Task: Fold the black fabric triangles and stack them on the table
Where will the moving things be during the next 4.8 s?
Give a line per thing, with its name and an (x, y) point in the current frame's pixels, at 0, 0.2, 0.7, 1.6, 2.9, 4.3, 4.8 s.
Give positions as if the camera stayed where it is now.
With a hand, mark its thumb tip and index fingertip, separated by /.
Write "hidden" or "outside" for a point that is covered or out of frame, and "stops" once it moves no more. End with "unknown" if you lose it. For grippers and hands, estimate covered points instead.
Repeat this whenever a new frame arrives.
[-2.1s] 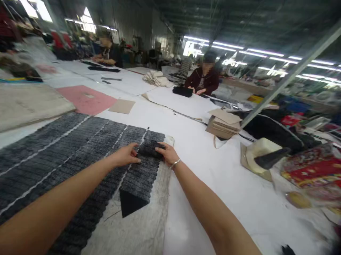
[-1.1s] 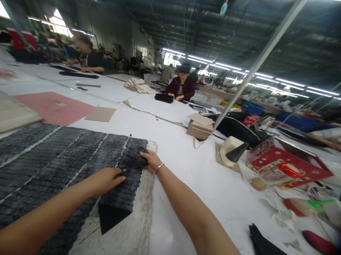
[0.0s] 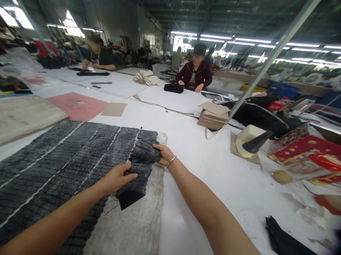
long grey-coated strip of overlapping fabric triangles: (140, 167) (142, 166) (191, 206) (214, 246) (204, 243) (203, 238) (195, 211)
left hand: (139, 174)/(137, 175) (141, 178)/(140, 177) (189, 230)/(187, 207) (205, 252)/(211, 231) outside (189, 187)/(181, 165) (147, 157)/(147, 154)
right hand: (152, 144)/(151, 146) (155, 145)/(153, 146) (204, 161)/(198, 165) (213, 195)/(215, 172) (199, 193)/(196, 184) (200, 185)/(200, 188) (195, 170)/(191, 173)

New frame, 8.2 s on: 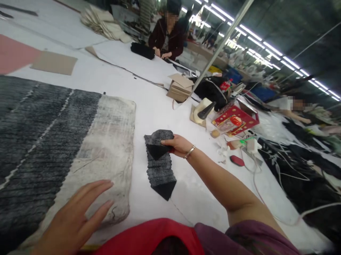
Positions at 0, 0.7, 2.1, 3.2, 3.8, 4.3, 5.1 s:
small bunch of grey-coated fabric triangles: (159, 143) (171, 190) (169, 180) (169, 180) (169, 180) (169, 180) hidden
short grey-coated strip of overlapping fabric triangles: (27, 205) (27, 205) (27, 205) (18, 207) (15, 206) (88, 241) (163, 206)
black fabric triangle: hidden outside outside outside outside outside (169, 241)
left hand: (110, 205)/(119, 188) (170, 216)/(170, 207) outside outside outside outside/(80, 223) (159, 221)/(171, 208)
right hand: (160, 141)/(159, 138) (178, 198)/(176, 189) (130, 233)/(126, 230) (31, 187)/(30, 175) outside/(6, 205) outside/(73, 220) (171, 192)/(162, 186)

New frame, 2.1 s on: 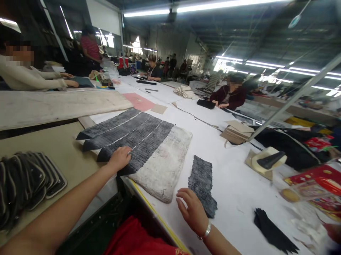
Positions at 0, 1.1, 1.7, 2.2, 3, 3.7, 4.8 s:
short grey-coated strip of overlapping fabric triangles: (132, 161) (131, 162) (134, 160) (156, 192) (201, 226) (213, 225) (209, 220)
black fabric triangle: (126, 171) (124, 170) (126, 170) (144, 211) (200, 248) outside (205, 245)
left hand: (131, 155)/(133, 153) (131, 157)/(133, 148) (126, 159)/(126, 155) (147, 190)/(156, 179) (194, 222)/(208, 219) (205, 235)/(207, 234) (206, 202)/(207, 203)
right hand: (179, 200)/(176, 198) (142, 155)/(142, 151) (138, 155)/(138, 156) (171, 185)/(163, 169) (210, 211)/(202, 198) (223, 232)/(221, 226) (211, 251)/(213, 249)

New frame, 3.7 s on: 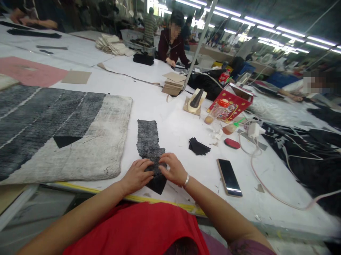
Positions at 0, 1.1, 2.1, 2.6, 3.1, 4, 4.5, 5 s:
long grey-coated strip of overlapping fabric triangles: (148, 137) (148, 137) (148, 137) (149, 138) (145, 129) (144, 126) stops
short grey-coated strip of overlapping fabric triangles: (156, 166) (154, 164) (153, 162) (152, 160) (145, 146) (146, 147) (145, 148) (143, 148)
black fabric triangle: (158, 186) (153, 183) (153, 184) (150, 179) (140, 161) (140, 179) (137, 183) (139, 182)
left hand: (151, 177)/(154, 174) (148, 153)/(150, 153) (151, 138)/(150, 138) (145, 121)/(141, 119) (143, 113)/(137, 111) (136, 153)/(138, 151) (137, 155)/(140, 156) (130, 188)/(134, 183)
right hand: (160, 167)/(158, 164) (158, 183)/(159, 181) (159, 178)/(160, 181) (157, 173)/(156, 174) (146, 156)/(146, 158) (145, 178)/(148, 179) (145, 184)/(143, 181) (144, 185)/(143, 180)

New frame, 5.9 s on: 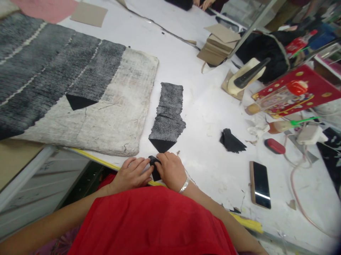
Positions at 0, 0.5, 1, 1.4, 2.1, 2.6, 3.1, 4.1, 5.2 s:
black fabric triangle: (155, 168) (154, 170) (154, 170) (156, 171) (156, 172) (157, 172) (160, 171) (159, 173) (208, 146)
left hand: (149, 175)/(153, 168) (150, 176)/(152, 168) (152, 173)/(151, 159) (155, 176)/(156, 160) (154, 174)/(157, 162) (158, 183)/(160, 166) (162, 183)/(167, 173) (159, 183)/(165, 173) (166, 160)/(169, 151)
right hand: (157, 162)/(157, 161) (157, 165)/(153, 160) (157, 169)/(154, 161) (162, 173)/(159, 165) (161, 171)/(159, 166) (168, 178)/(166, 171) (174, 184)/(171, 176) (178, 187)/(175, 179) (233, 158)/(235, 162)

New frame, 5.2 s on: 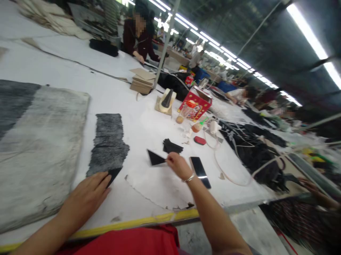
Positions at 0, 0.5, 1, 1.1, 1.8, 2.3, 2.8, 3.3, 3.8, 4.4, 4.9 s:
black fabric triangle: (156, 158) (167, 152) stops
black fabric triangle: (111, 175) (112, 175) (111, 175) (110, 174) (111, 194) (102, 202) (101, 205) (101, 205) (101, 206) (104, 207) (108, 206)
left hand: (108, 191)/(111, 179) (101, 177)/(105, 177) (100, 183)/(104, 185) (100, 181)/(103, 181) (102, 212)/(105, 207) (87, 216)/(92, 206) (82, 217)/(87, 206) (81, 218)/(85, 205) (80, 218)/(85, 205) (88, 212)/(88, 208) (99, 213)/(99, 198)
right hand: (169, 161)/(170, 164) (115, 187)/(109, 185) (116, 186)/(110, 183) (114, 185)/(109, 181) (120, 175)/(116, 174) (98, 196)/(101, 192) (95, 196)/(92, 194) (96, 201)/(91, 196) (95, 203)/(91, 198) (106, 200)/(102, 196) (112, 203)/(109, 198)

